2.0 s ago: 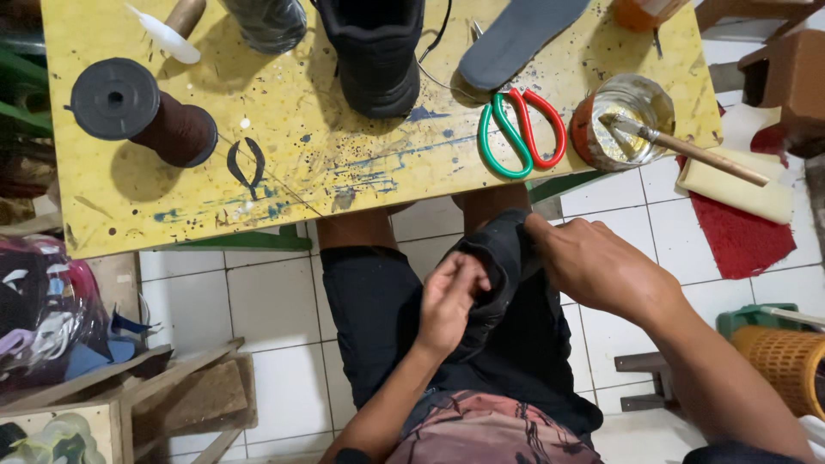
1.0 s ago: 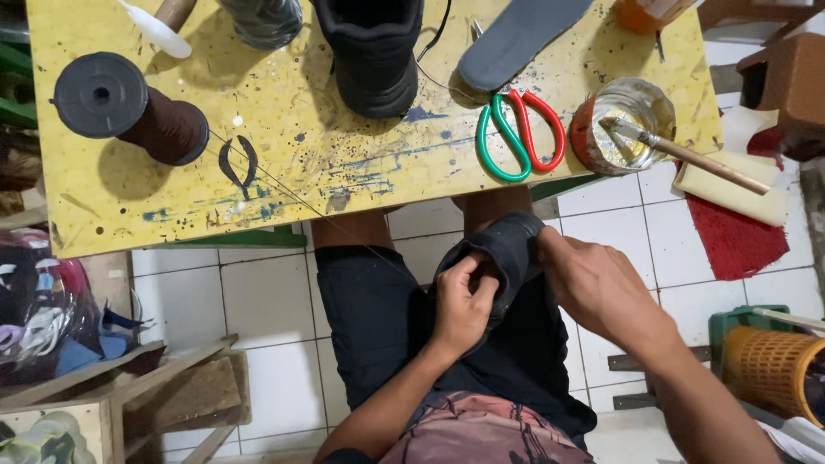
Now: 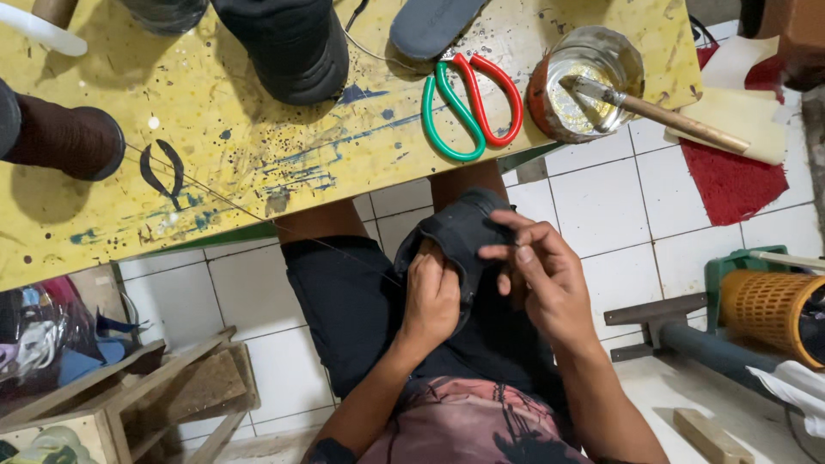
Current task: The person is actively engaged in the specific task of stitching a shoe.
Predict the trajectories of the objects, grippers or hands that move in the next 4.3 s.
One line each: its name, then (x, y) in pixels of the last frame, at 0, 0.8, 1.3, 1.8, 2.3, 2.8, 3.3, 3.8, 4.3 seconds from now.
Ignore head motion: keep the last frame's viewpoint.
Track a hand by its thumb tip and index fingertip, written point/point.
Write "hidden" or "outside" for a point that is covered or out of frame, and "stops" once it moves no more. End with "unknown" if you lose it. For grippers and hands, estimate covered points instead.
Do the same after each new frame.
black shoe: (462, 247) (467, 250) (464, 257) (421, 274) (420, 274) (431, 269) (437, 267) (424, 267) (435, 259)
thin stitching awl: hidden (532, 258) (524, 252) (464, 235) (453, 227) hidden hidden hidden hidden
dark thread strand: (309, 237) (310, 240) (308, 237) (268, 229) (249, 220) (273, 230) (279, 236) (273, 233) (272, 226)
left hand: (448, 260)/(461, 253) (450, 251)/(458, 232) (443, 255)/(453, 233) (413, 277)/(423, 254) (404, 277)/(421, 276) (397, 263)/(392, 287) (406, 263)/(422, 273) (307, 328)/(321, 355) (424, 247)/(438, 224)
right hand: (521, 246)/(516, 250) (544, 264)/(534, 221) (527, 261)/(520, 248) (461, 246)/(456, 239) (450, 232)/(438, 236) (548, 284)/(562, 294) (532, 242)/(538, 206) (445, 255)/(490, 271) (448, 243)/(462, 209)

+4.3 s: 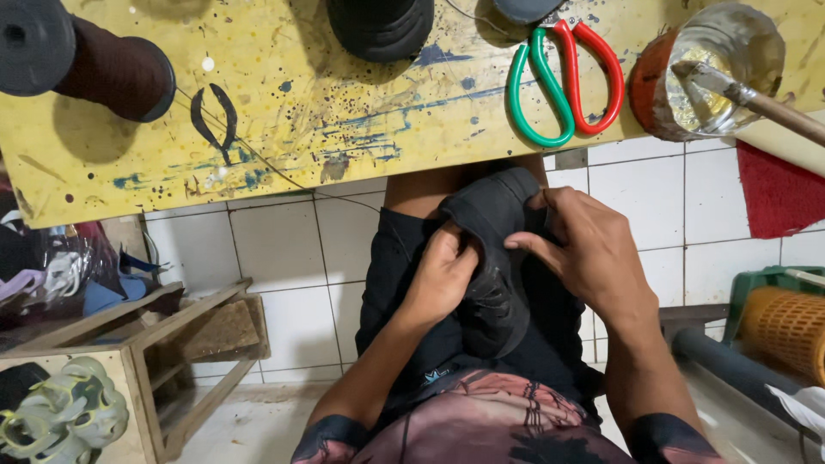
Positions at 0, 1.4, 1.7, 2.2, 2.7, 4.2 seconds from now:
black shoe: (492, 250) (499, 241) (493, 228) (493, 232) stops
thin stitching awl: hidden hidden (551, 211) (527, 224) (527, 224) hidden
left hand: (480, 234)/(498, 212) (499, 241)/(497, 226) (499, 258)/(494, 244) (502, 260)/(501, 233) (500, 261)/(500, 239) (477, 264)/(475, 261)
right hand: (512, 236)/(534, 201) (628, 225)/(603, 207) (580, 251)/(570, 210) (555, 253)/(537, 228) (563, 254)/(537, 228) (542, 231)/(566, 226)

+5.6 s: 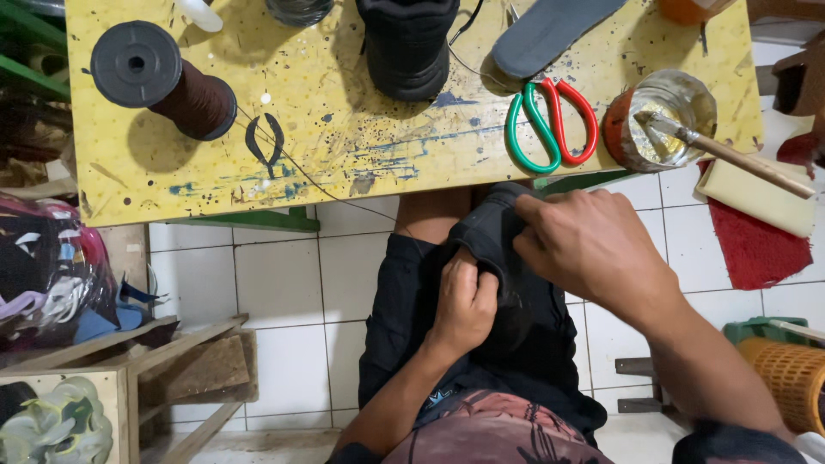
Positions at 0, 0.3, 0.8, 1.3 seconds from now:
left hand: (485, 270)/(492, 253) (483, 259)/(492, 260) (479, 257)/(493, 261) (467, 263)/(491, 245)
right hand: (530, 230)/(551, 231) (543, 240)/(552, 241) (544, 227)/(565, 251) (557, 249)/(545, 254)

